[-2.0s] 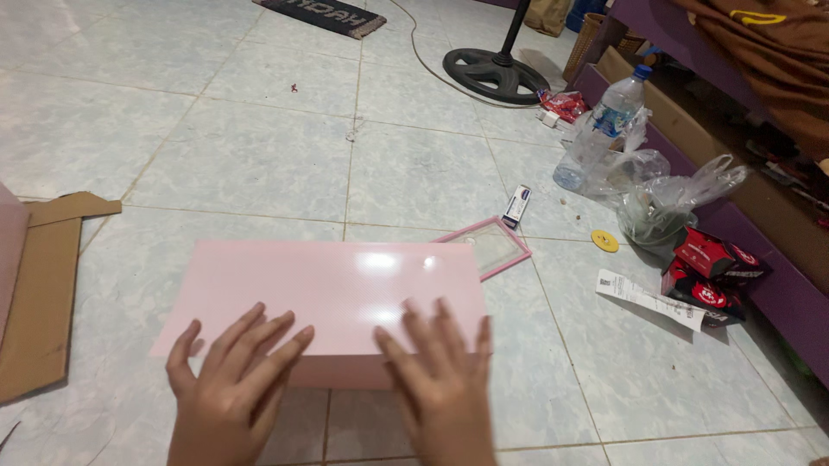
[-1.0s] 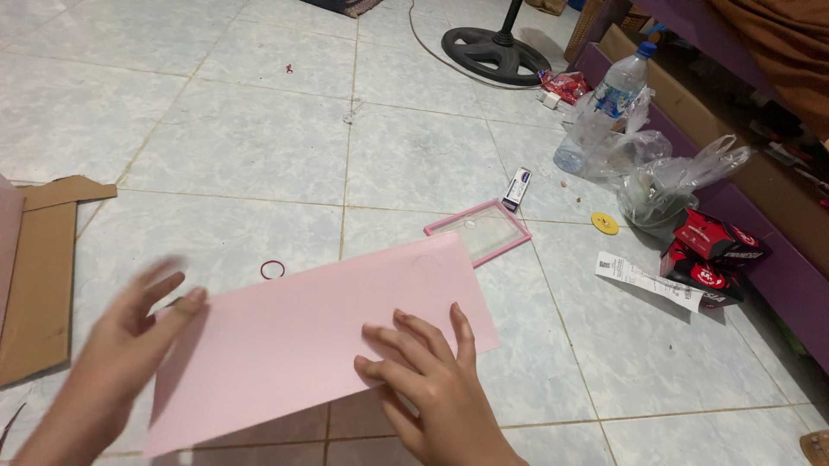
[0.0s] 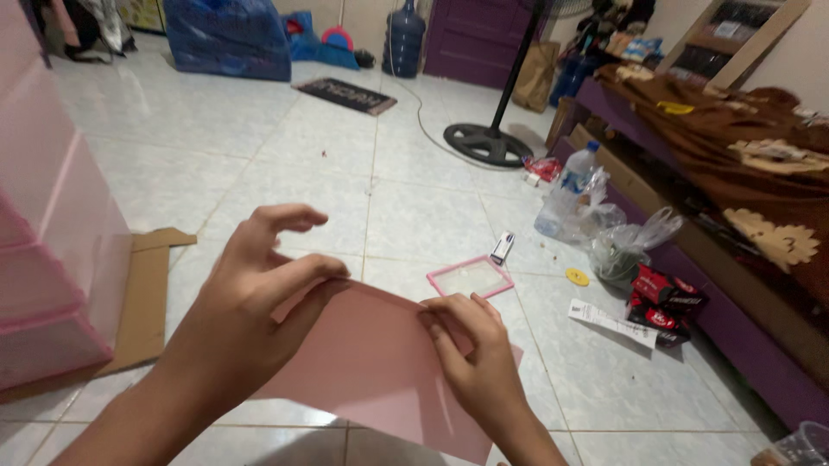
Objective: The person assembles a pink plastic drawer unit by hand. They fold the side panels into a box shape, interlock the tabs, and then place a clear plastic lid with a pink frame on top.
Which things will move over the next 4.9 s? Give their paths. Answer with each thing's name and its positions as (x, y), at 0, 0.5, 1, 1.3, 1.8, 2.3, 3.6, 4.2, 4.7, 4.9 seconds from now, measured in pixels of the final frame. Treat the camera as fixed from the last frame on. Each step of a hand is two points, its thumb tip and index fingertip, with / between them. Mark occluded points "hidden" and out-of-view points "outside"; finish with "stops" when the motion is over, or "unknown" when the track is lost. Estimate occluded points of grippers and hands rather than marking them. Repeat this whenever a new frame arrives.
pink plastic folding box: (376, 362) (360, 312) (352, 263) (382, 230) (415, 196) (374, 304) (367, 397) (362, 410) (359, 407) (371, 419)
left hand: (340, 293)/(339, 270) (324, 228)/(324, 226) (302, 186)/(295, 176) (212, 124)/(153, 18) (183, 129)/(200, 162) (273, 223)/(286, 227) (320, 327)/(332, 327) (335, 321)/(331, 315) (326, 329)/(321, 327) (353, 362)/(364, 353)
right hand: (428, 320)/(424, 309) (434, 271)/(432, 245) (504, 269)/(499, 248) (543, 261)/(544, 244) (564, 282)/(550, 272) (468, 307)/(458, 295) (453, 364)/(453, 308) (402, 333)/(398, 317) (404, 322)/(399, 319) (406, 304)/(404, 306)

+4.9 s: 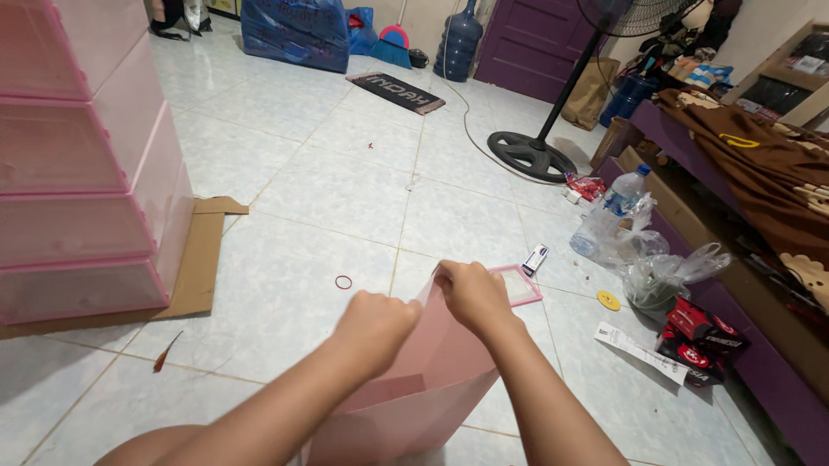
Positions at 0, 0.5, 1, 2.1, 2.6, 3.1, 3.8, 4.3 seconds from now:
pink plastic folding box: (402, 386) (392, 383) (396, 382) (391, 386) (398, 391) (404, 388) (401, 379) (410, 366)
left hand: (389, 329)/(400, 322) (348, 291)/(360, 286) (347, 296)/(361, 287) (353, 298)/(366, 288) (361, 299)/(373, 287) (360, 306)/(375, 294) (379, 297)/(388, 276) (422, 346)/(438, 289)
right hand: (444, 280)/(441, 282) (428, 331)/(415, 329) (439, 315)/(435, 316) (437, 341)/(421, 335) (436, 342)/(421, 339) (441, 345)/(427, 343) (445, 381)/(446, 319) (471, 349)/(478, 328)

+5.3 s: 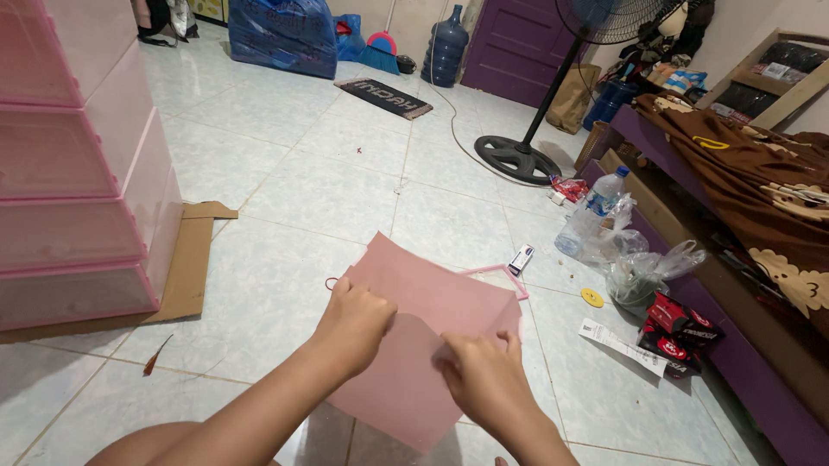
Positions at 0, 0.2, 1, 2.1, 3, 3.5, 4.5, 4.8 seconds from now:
pink plastic folding box: (417, 343) (427, 345) (409, 333) (371, 305) (388, 357) (372, 355) (360, 362) (367, 347)
left hand: (373, 325)/(379, 334) (377, 350)/(382, 354) (355, 322)/(366, 322) (430, 350)/(441, 314) (402, 298)/(428, 273) (372, 308)/(382, 308) (350, 319)/(373, 306) (362, 299)/(375, 286)
right hand: (448, 368)/(446, 353) (444, 333)/(446, 321) (429, 362)/(425, 354) (441, 358)/(451, 310) (452, 328)/(449, 311) (444, 358)/(438, 332) (452, 366)/(450, 335) (461, 358)/(456, 336)

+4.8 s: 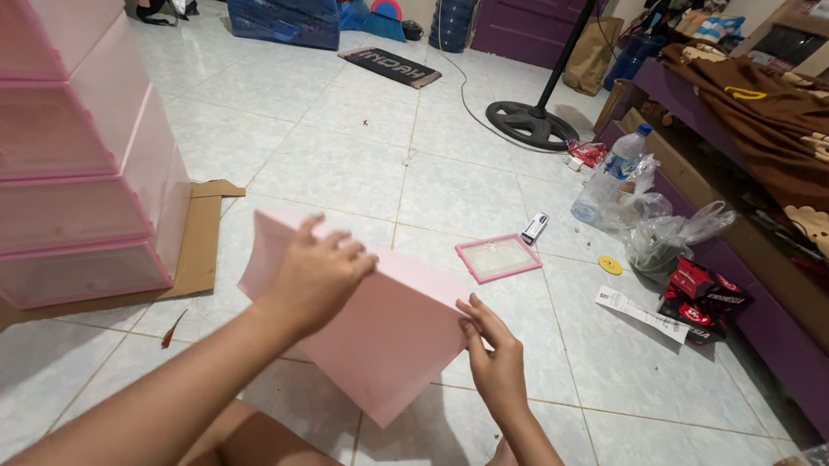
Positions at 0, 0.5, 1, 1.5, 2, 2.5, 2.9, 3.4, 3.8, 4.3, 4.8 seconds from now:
pink plastic folding box: (369, 313) (401, 297) (413, 263) (390, 274) (391, 318) (396, 326) (398, 333) (391, 297) (398, 293) (469, 147) (457, 187)
left hand: (361, 264)/(375, 252) (322, 291)/(314, 260) (358, 241)/(326, 227) (391, 250)/(413, 225) (420, 349)/(438, 308) (356, 305)/(352, 265) (359, 312)/(353, 276) (337, 244)/(342, 239) (326, 242)/(332, 237) (330, 210)/(352, 215) (363, 215)/(355, 188)
right hand: (466, 323)/(461, 302) (509, 331)/(507, 316) (502, 339)/(496, 330) (461, 347)/(490, 315) (487, 328)/(511, 300) (469, 344)/(479, 306) (453, 303)/(456, 304) (462, 266)/(468, 265) (489, 266)/(510, 239) (523, 295)/(541, 277) (554, 260)/(540, 259)

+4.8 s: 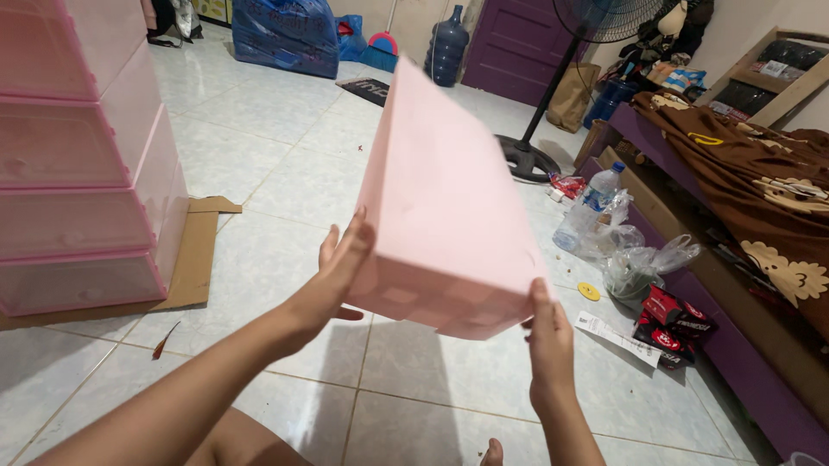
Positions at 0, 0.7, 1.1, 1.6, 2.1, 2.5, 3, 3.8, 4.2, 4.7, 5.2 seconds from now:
pink plastic folding box: (447, 214) (418, 328) (418, 327) (412, 331) (420, 332) (424, 331) (448, 190) (423, 286) (401, 336) stops
left hand: (362, 236)/(353, 211) (367, 295)/(331, 290) (384, 304)/(332, 282) (379, 285)/(343, 249) (387, 279)/(369, 254) (383, 275)/(355, 254) (346, 205)/(334, 206) (364, 261)/(352, 263) (346, 261)/(335, 276) (343, 284)/(344, 251) (327, 290)/(350, 234)
right hand: (534, 283)/(522, 283) (470, 323)/(485, 310) (466, 322)/(509, 288) (435, 300)/(450, 268) (482, 295)/(476, 277) (486, 301)/(515, 303) (566, 266)/(545, 245) (460, 347)/(471, 315) (456, 355)/(481, 309) (470, 332)/(490, 281) (477, 338)/(499, 290)

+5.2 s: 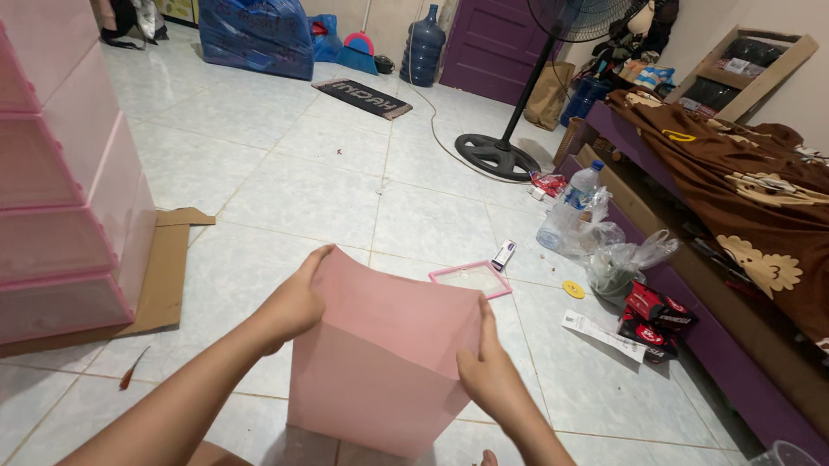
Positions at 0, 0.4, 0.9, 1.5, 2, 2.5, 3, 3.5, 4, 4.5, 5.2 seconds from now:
pink plastic folding box: (386, 352) (380, 361) (381, 376) (375, 372) (378, 373) (382, 371) (377, 370) (381, 362) (387, 366) (396, 366) (406, 355)
left hand: (310, 307)/(332, 247) (313, 318)/(339, 265) (352, 302)/(328, 297) (318, 299)/(331, 299) (325, 304)/(336, 287) (332, 307)/(347, 299) (320, 299)/(334, 293) (327, 303)/(350, 296) (338, 322)/(358, 321) (353, 327)/(370, 328) (364, 325)/(378, 308)
right hand: (466, 349)/(486, 297) (447, 321)/(452, 284) (426, 302)/(440, 300) (416, 323)/(425, 304) (413, 329)/(410, 314) (425, 298)/(424, 298) (419, 319)/(423, 320) (426, 302)/(429, 300) (424, 300)/(433, 302) (424, 303)/(439, 309) (416, 279)/(427, 284)

